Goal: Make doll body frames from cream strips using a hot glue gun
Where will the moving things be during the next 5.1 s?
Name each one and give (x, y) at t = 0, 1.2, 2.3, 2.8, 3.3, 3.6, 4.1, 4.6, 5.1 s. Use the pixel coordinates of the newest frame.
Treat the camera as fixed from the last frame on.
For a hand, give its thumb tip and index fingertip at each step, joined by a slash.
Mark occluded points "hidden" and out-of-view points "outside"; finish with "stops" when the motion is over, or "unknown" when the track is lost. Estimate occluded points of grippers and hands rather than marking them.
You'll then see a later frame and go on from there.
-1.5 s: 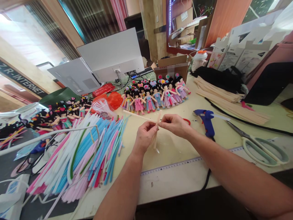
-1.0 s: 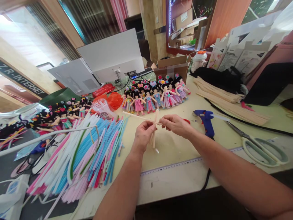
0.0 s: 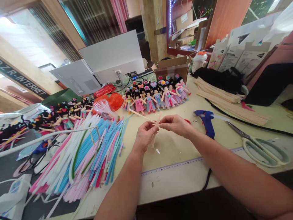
cream pipe-cleaner doll frame: (157, 126) (162, 126) (166, 132) (165, 133) stops
left hand: (160, 126)/(157, 125) (144, 122)/(147, 117) (153, 140)/(151, 144) (156, 137)/(151, 138) (156, 136)/(151, 135) stops
right hand: (159, 126)/(159, 127) (161, 125)/(163, 127) (165, 131)/(166, 133) (164, 131)/(166, 133) stops

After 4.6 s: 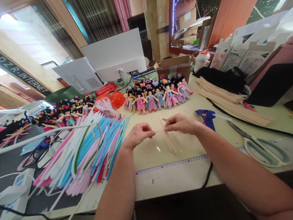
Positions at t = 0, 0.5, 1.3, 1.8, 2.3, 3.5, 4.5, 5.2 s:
cream pipe-cleaner doll frame: (165, 131) (164, 131) (165, 126) (165, 125) (165, 124) (165, 124) (160, 126) (161, 125)
left hand: (156, 133)/(152, 134) (156, 133)/(151, 133) (156, 126)/(153, 127) (155, 125)/(152, 127) (155, 125)/(151, 127) (154, 126)/(149, 127) (159, 124)/(158, 125) (160, 124)/(158, 123)
right hand: (164, 130)/(166, 132) (163, 130)/(166, 131) (163, 125)/(167, 126) (164, 123)/(167, 125) (163, 123)/(167, 125) (164, 122)/(167, 125) (161, 117)/(162, 126) (160, 124)/(161, 125)

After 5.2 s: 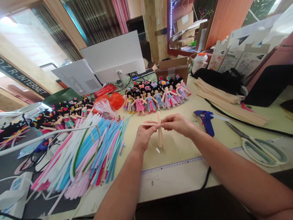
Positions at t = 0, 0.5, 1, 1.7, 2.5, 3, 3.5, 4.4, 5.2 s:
left hand: (159, 126)/(157, 125) (155, 125)/(152, 124) (156, 127)/(154, 125) (156, 128)/(154, 124) (153, 126)/(153, 127) (158, 130)/(159, 131) (159, 131)/(159, 136) (154, 127)/(153, 130) (154, 125)/(154, 128)
right hand: (159, 125)/(160, 127) (161, 128)/(162, 131) (161, 128)/(165, 131) (159, 128)/(165, 130) (162, 123)/(166, 127) (159, 130)/(162, 132) (162, 129)/(162, 130) (156, 127)/(159, 130) (158, 122)/(161, 124)

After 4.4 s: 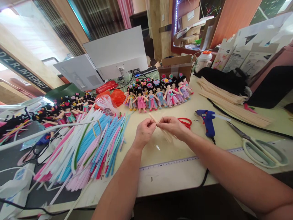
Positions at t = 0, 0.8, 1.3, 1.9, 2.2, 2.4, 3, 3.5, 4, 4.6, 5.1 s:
cream pipe-cleaner doll frame: (158, 125) (160, 120) (161, 119) (158, 119) (153, 119) (143, 118) (149, 118) (148, 118) (151, 121) stops
blue hot glue gun: (208, 119) (208, 119) (208, 119) (208, 119) (208, 119) (208, 119) (207, 115) (175, 109) (173, 114) stops
left hand: (155, 124)/(154, 128) (155, 122)/(155, 126) (157, 122)/(156, 124) (157, 118)/(157, 118) (151, 116)/(151, 118) (144, 113)/(144, 116) (151, 120)/(151, 118) (151, 118)/(149, 120) (154, 119)/(152, 121) stops
right hand: (157, 125)/(160, 127) (159, 120)/(162, 122) (160, 118)/(162, 121) (156, 119)/(157, 123) (158, 123)/(157, 123) (170, 133)/(170, 135) (200, 119)/(205, 123) (168, 112)/(168, 117) (166, 117)/(167, 123) stops

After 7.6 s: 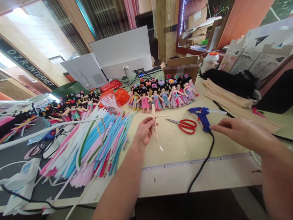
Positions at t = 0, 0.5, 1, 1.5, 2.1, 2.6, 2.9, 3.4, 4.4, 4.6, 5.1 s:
cream pipe-cleaner doll frame: (154, 119) (157, 119) (159, 119) (159, 119) (158, 119) (158, 119) (157, 120) (159, 122) (163, 121) stops
left hand: (157, 119)/(153, 119) (159, 120)/(156, 119) (155, 120)/(154, 119) (156, 120)/(155, 120) (155, 120)/(154, 120) (156, 120)/(154, 120) (155, 121)/(155, 121) (157, 123)/(156, 124) (160, 124)/(159, 124) stops
right hand: (203, 126)/(213, 131) (156, 126)/(156, 122) (159, 123)/(160, 123) (159, 122)/(159, 122) (159, 124)/(158, 123) (159, 125)/(158, 123) (159, 126)/(159, 124) (159, 123)/(161, 123) (162, 121)/(163, 122) stops

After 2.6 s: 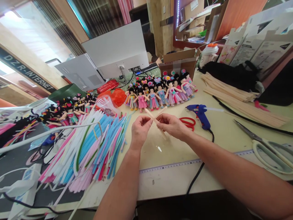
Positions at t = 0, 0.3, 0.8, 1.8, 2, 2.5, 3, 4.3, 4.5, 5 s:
cream pipe-cleaner doll frame: (155, 120) (154, 120) (156, 122) (160, 121) (160, 121) (160, 121) (164, 117) (157, 121) stops
left hand: (153, 120)/(151, 120) (153, 121)/(153, 121) (154, 123)/(154, 124) (157, 125)/(156, 124) (156, 125)/(156, 124) (156, 126)/(156, 125) (152, 121)/(148, 124) (156, 121)/(155, 122) stops
right hand: (156, 125)/(155, 123) (156, 126)/(156, 124) (156, 123)/(159, 124) (160, 122)/(161, 122) (159, 122)/(160, 122) (160, 122)/(160, 122) (162, 117)/(164, 117) (156, 121)/(158, 123) stops

